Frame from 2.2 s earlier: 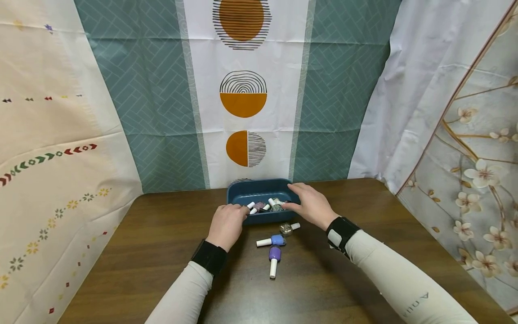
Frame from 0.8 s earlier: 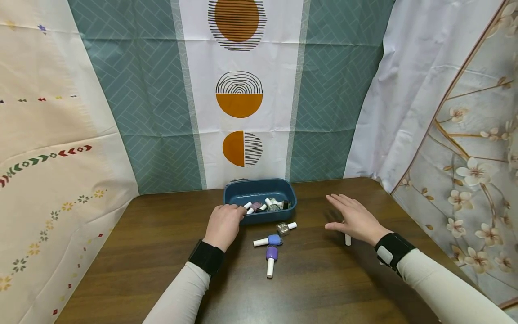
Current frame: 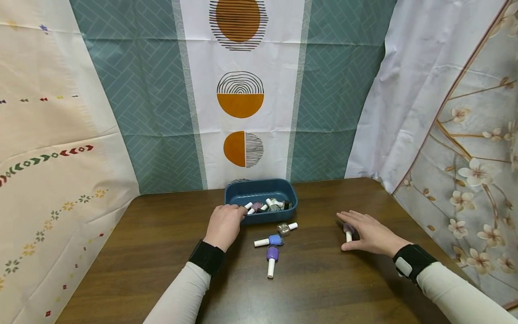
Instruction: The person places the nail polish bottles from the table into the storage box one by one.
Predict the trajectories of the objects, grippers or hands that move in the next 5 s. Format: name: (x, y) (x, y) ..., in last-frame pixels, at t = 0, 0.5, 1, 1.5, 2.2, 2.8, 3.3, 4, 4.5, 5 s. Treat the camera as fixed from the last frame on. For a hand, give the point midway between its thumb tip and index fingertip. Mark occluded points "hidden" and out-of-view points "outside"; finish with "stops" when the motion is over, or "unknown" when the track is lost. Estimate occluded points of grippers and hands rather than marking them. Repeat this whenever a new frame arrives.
mauve nail polish bottle: (348, 232) (347, 233) (347, 232) (346, 232) (332, 225) (317, 215) (304, 206) (286, 198) (280, 198) (277, 199)
right hand: (337, 232) (340, 233) (340, 232) (338, 232) (325, 223) (311, 214) (298, 205) (280, 199) (273, 198) (270, 199)

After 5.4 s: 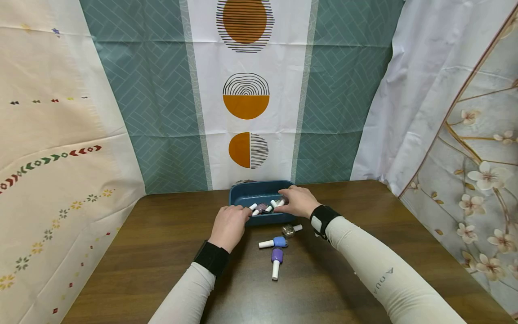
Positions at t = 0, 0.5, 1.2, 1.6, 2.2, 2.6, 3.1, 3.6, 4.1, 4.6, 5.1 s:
right hand: (275, 202) (275, 203) (283, 202) (289, 208) (295, 220) (295, 229) (295, 231) stops

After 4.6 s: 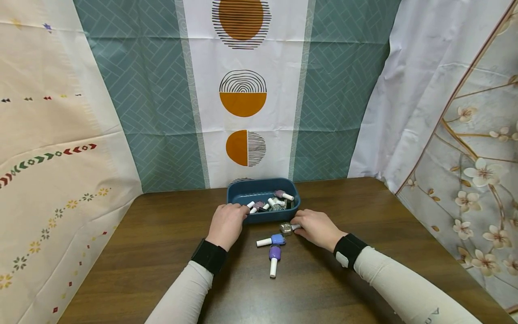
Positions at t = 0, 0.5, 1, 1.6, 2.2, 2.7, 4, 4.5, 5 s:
gold glitter nail polish bottle: (289, 228) (290, 228) (290, 228) (294, 228) (293, 220) (288, 205) (282, 194) stops
right hand: (292, 230) (292, 231) (293, 231) (297, 232) (295, 223) (290, 209) (285, 196) stops

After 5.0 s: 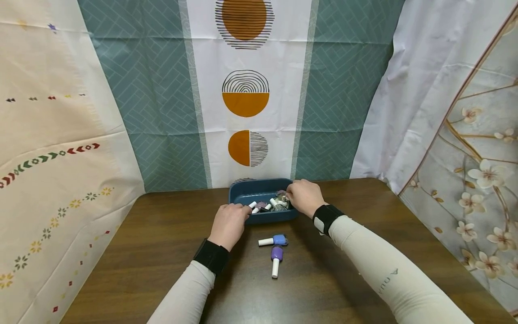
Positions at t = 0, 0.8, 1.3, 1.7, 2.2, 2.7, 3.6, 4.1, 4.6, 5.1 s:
right hand: (285, 196) (285, 205) (284, 220) (284, 230) (281, 238) (279, 241) (276, 242) (276, 242) (276, 240) (278, 234)

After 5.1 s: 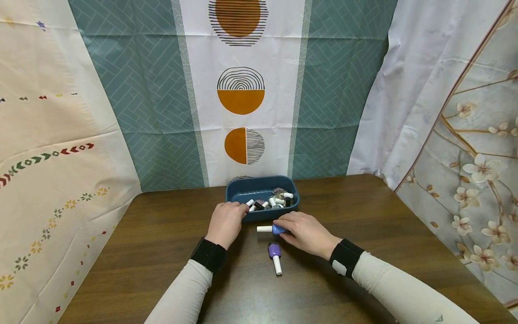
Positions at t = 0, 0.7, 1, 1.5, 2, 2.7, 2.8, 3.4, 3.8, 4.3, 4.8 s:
blue nail polish bottle: (273, 229) (273, 203) (272, 199) (270, 197) (267, 198) (263, 206) stops
right hand: (275, 231) (277, 207) (275, 203) (272, 201) (270, 202) (268, 202) (269, 201) (271, 206) (275, 213) (274, 226) (272, 245)

